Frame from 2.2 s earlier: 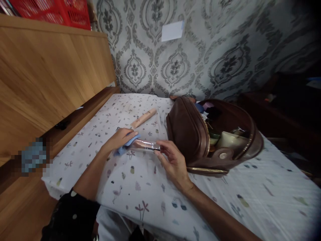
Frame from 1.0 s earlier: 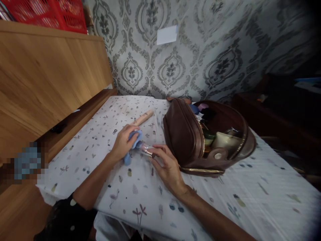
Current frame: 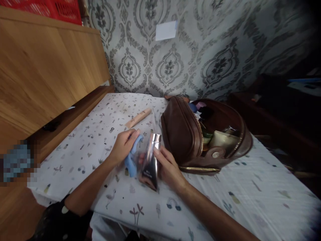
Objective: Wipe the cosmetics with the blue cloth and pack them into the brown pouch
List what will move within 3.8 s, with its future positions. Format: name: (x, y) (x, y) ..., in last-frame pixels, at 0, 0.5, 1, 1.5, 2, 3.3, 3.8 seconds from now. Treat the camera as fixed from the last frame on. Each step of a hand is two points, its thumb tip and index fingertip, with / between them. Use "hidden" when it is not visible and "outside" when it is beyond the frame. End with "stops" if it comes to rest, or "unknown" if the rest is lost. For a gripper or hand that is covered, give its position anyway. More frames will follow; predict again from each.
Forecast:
blue cloth: (132, 158) (130, 156) (129, 158) (128, 155) (127, 151) (124, 163) (124, 170)
shiny rose-gold tube: (151, 163) (157, 175) (155, 172) (156, 172) (156, 172) (157, 182) (152, 181)
left hand: (140, 131)/(135, 142) (147, 143)/(151, 143) (146, 139)/(141, 147) (140, 143)/(147, 136) (137, 132)/(145, 134) (134, 153)/(138, 143) (138, 149)/(141, 147)
right hand: (154, 148)/(147, 148) (148, 150)/(141, 161) (141, 158)/(143, 161) (150, 151)/(146, 154) (149, 153)/(146, 155) (147, 159)/(142, 164) (144, 163)/(142, 162)

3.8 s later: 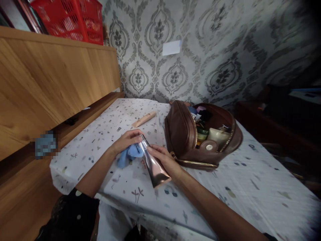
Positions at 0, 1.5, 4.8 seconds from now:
blue cloth: (130, 154) (137, 151) hidden
left hand: (143, 137)/(146, 138) (150, 133)/(145, 139) (211, 128)/(215, 136)

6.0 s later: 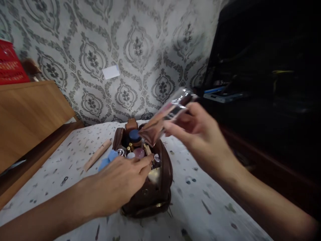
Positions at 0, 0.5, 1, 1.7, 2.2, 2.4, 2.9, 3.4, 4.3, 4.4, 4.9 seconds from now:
shiny rose-gold tube: (166, 115) (135, 135) (133, 143) (145, 150) (145, 150) (145, 150) (145, 150) (145, 150) (145, 150) (145, 150) (138, 150)
container with dark blue cap: (134, 135) hidden hidden hidden hidden hidden (132, 135) (129, 132) (127, 133) stops
left hand: (126, 182)/(147, 172) (134, 180)/(148, 174) (134, 180)/(148, 174) (139, 182)/(144, 177) (142, 179)/(145, 175) (143, 179)/(146, 175) (143, 178)/(148, 170) (143, 175)/(148, 169) stops
right hand: (163, 120)/(170, 112) (133, 138)/(133, 129) (135, 152)/(131, 137) (134, 144)/(133, 144) (127, 144)/(127, 146) (127, 144)/(126, 145) (136, 140)/(131, 136) (130, 138)/(129, 132) (131, 139)/(121, 127) (132, 137)/(125, 128) (133, 138)/(134, 137)

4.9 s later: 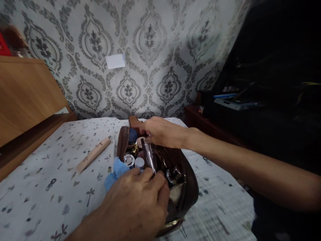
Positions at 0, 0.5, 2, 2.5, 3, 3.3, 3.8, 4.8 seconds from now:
blue cloth: (116, 173) (116, 173) (118, 171) (70, 176) (62, 196) (58, 177) outside hidden
shiny rose-gold tube: (149, 156) (144, 152) hidden hidden hidden hidden hidden hidden
beige cosmetic tube: (93, 155) (93, 155) (93, 155) (93, 155) (93, 155) (94, 153) (56, 240) outside
left hand: (159, 192)/(163, 185) (157, 193)/(160, 190) (117, 149)/(130, 159) (78, 147)/(88, 151) (85, 162)/(83, 156) (90, 161)/(89, 158) outside/(53, 217) outside
right hand: (142, 140)/(143, 139) (144, 157)/(143, 150) unknown

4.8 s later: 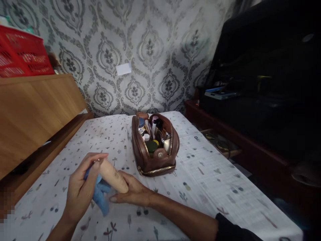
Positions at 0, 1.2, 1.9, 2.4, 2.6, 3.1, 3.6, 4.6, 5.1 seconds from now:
blue cloth: (99, 191) (81, 201) (86, 192) (87, 192) (90, 191) (101, 198) (101, 198) (94, 190) (94, 192)
beige cosmetic tube: (112, 176) (113, 175) (115, 176) (119, 189) (120, 187) (119, 180) (113, 179) (107, 178) (107, 179)
left hand: (99, 160)/(107, 156) (100, 170)/(102, 164) (99, 168)/(103, 164) (98, 168)/(102, 165) (100, 163)/(104, 164) (112, 171)/(116, 167) (105, 170)/(108, 166) (104, 164)/(109, 163) (105, 166)/(110, 164)
right hand: (108, 204)/(107, 180) (119, 189)/(121, 180) (115, 188)/(119, 182) (113, 186)/(110, 183) (114, 184)/(111, 181) (116, 179)/(115, 169) (121, 168)/(123, 168) (121, 171)/(125, 172) (119, 176)/(121, 171)

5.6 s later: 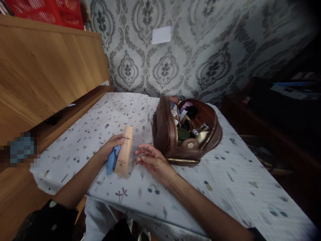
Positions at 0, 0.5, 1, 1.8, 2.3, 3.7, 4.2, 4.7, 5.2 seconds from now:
blue cloth: (112, 159) (113, 159) (112, 160) (108, 158) (111, 160) (110, 160) (106, 169) (125, 165) (123, 165)
beige cosmetic tube: (124, 151) (125, 151) (125, 152) (119, 149) (124, 151) (123, 152) (127, 164) (130, 181) (149, 198)
left hand: (126, 140)/(130, 139) (126, 140)/(130, 139) (126, 140)/(130, 140) (117, 136)/(126, 136) (121, 138)/(129, 139) (123, 138)/(130, 142) (138, 154)/(129, 155) (158, 149)/(156, 155) (153, 149)/(137, 157)
right hand: (139, 158)/(139, 148) (139, 158)/(140, 148) (138, 159)/(140, 150) (138, 160)/(139, 151) (137, 163)/(137, 150) (140, 156)/(135, 151) (141, 153)/(137, 151) (147, 158)/(138, 153) (142, 168)/(126, 171)

